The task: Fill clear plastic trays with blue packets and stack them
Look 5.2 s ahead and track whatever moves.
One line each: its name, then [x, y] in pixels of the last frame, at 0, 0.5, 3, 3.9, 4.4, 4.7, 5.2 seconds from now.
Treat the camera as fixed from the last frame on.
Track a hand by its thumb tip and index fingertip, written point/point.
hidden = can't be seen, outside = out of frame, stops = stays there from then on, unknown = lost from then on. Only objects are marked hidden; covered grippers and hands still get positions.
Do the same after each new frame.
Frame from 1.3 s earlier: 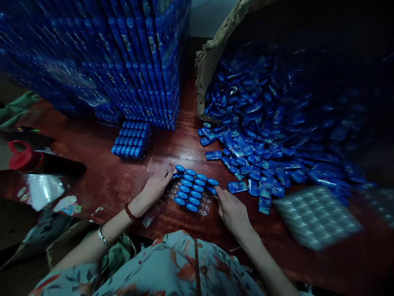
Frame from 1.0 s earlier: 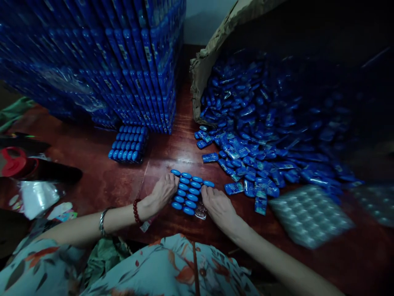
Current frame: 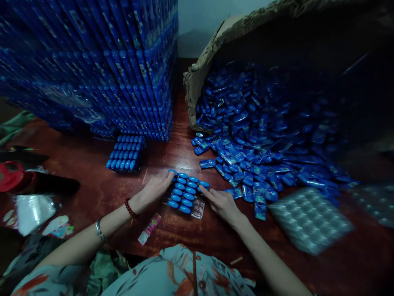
blue packet: hidden hidden hidden [208, 156] [150, 180] [160, 200] [168, 193]
blue packet: hidden hidden hidden [215, 178] [230, 186] [210, 189] [205, 192]
left hand: [170, 181]/[174, 180] [193, 155]/[195, 152] unknown
right hand: [208, 194]/[197, 187] [210, 164]/[205, 159] [181, 168]/[176, 161] [219, 181]/[220, 174] [231, 189]/[229, 184] [217, 194]/[210, 187] [215, 197]/[202, 196]

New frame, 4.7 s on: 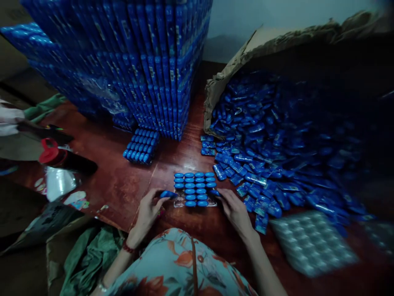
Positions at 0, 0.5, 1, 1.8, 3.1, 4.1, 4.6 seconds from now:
blue packet: [167, 194] [176, 190] hidden hidden hidden hidden hidden
blue packet: hidden hidden [180, 174] [165, 161] hidden hidden hidden
blue packet: hidden hidden [219, 172] [219, 204] [213, 193] [217, 190] [207, 190]
blue packet: [232, 213] [232, 213] [232, 213] hidden [233, 213] [240, 217] [240, 217]
left hand: [167, 196]/[164, 192] [170, 195]/[178, 194] [181, 179]/[186, 176] [163, 162]/[162, 159] [174, 193]/[182, 183] [188, 178]/[186, 162] [187, 178]/[185, 162]
right hand: [221, 199]/[215, 192] [219, 202]/[206, 198] [223, 179]/[221, 175] [224, 210]/[222, 204] [232, 220]/[230, 206] [219, 194]/[216, 185] [216, 193]/[204, 186]

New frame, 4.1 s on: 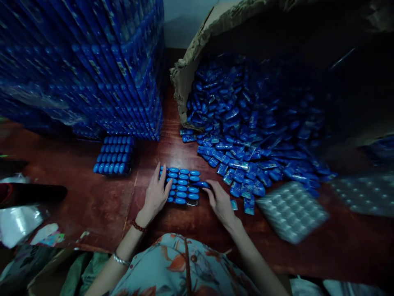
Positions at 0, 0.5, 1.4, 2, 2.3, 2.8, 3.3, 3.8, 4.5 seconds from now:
blue packet: [202, 185] [193, 187] hidden hidden hidden hidden hidden hidden hidden
blue packet: [233, 205] [233, 205] [233, 205] [233, 205] [233, 205] [233, 205] [233, 205] [226, 205] [214, 218]
blue packet: hidden hidden [211, 146] [165, 162] [160, 173] [154, 202] [169, 198] hidden hidden
blue packet: hidden hidden [224, 160] [216, 216] [208, 214] [202, 206] [202, 205] hidden hidden
left hand: [171, 180]/[166, 164] [171, 180]/[165, 164] [206, 150]/[211, 150] [168, 167]/[169, 155] [162, 177]/[163, 167] [150, 205]/[151, 199] [162, 206]/[171, 205] [207, 188]/[209, 185] unknown
right hand: [205, 189]/[201, 181] [202, 189]/[190, 184] [221, 163]/[223, 156] [221, 220]/[221, 212] [217, 221]/[211, 211] [214, 215]/[199, 208] [209, 212]/[198, 201] [228, 209]/[224, 198] [217, 219]/[214, 211]

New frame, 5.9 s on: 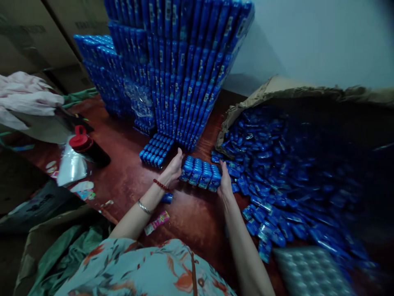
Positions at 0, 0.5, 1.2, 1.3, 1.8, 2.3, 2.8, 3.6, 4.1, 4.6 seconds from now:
clear plastic tray: [201, 173] [160, 155] [154, 140] [158, 139] stops
blue packet: [166, 197] [166, 197] [166, 197] [166, 197] [198, 203] [220, 200] [220, 200] hidden hidden hidden
right hand: [224, 161]/[218, 158] [179, 141]/[175, 132] [168, 138]/[170, 129] [180, 142]/[181, 132] [291, 169]/[304, 168] [270, 174]/[288, 171] [243, 186]/[243, 176] [240, 218]/[246, 207] [294, 280]/[289, 276] [300, 285]/[290, 270]

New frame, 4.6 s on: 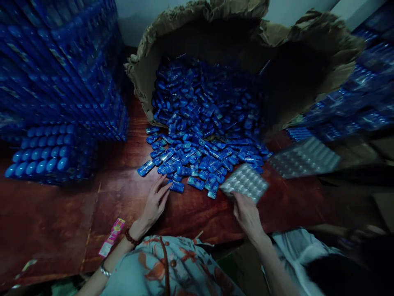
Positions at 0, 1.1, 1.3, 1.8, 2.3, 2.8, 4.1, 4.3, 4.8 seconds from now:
clear plastic tray: [244, 183] [229, 166] [216, 162] [192, 181] [144, 215] stops
blue packet: [145, 169] [145, 169] [145, 169] [145, 169] [145, 169] [145, 169] [144, 170] [145, 170] [126, 197]
blue packet: [177, 187] [177, 187] [177, 187] [177, 187] [177, 187] [177, 187] [169, 183] [173, 183] [171, 207]
left hand: [167, 192]/[174, 184] [148, 190]/[151, 181] [153, 191]/[157, 182] [153, 193]/[156, 183] [160, 194]/[163, 186] [159, 194]/[163, 185] [144, 176]/[143, 167] [145, 173]/[147, 165] [128, 200]/[130, 195]
right hand: [236, 200]/[230, 193] [239, 175]/[252, 164] [209, 168]/[215, 156] [186, 208]/[182, 192] [239, 201]/[238, 184] [239, 197]/[242, 183] [172, 186]/[165, 175] [177, 187]/[172, 178] [174, 207]/[175, 198]

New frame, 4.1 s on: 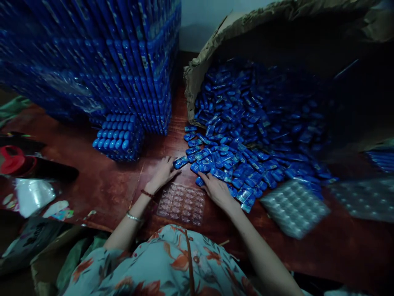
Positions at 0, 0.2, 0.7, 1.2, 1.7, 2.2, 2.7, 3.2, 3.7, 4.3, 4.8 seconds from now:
blue packet: [180, 163] [181, 163] [165, 183] [173, 182] [173, 179] [175, 181] [177, 183] [179, 186] stops
blue packet: [201, 181] [205, 182] [202, 203] [196, 185] [188, 182] stops
blue packet: hidden hidden hidden hidden hidden hidden hidden [197, 168] [167, 172] [173, 190] hidden
blue packet: hidden hidden hidden hidden hidden hidden hidden [201, 170] [204, 195] [190, 193] [189, 187]
left hand: [179, 168]/[179, 160] [181, 166]/[182, 159] [166, 186]/[166, 182] [172, 181]/[172, 177] [172, 181]/[174, 178] [174, 187]/[182, 186] [180, 189]/[185, 186] [198, 168]/[198, 161] [167, 173]/[166, 174] [168, 194]/[176, 187] [180, 189]/[187, 187]
right hand: [203, 185]/[198, 173] [208, 187]/[204, 177] [205, 205]/[206, 197] [200, 187]/[196, 179] [201, 191]/[190, 180] [196, 189]/[187, 181] [194, 190]/[189, 182] [209, 170]/[200, 165] [209, 197]/[208, 192] [196, 198]/[192, 193] [192, 193]/[186, 190]

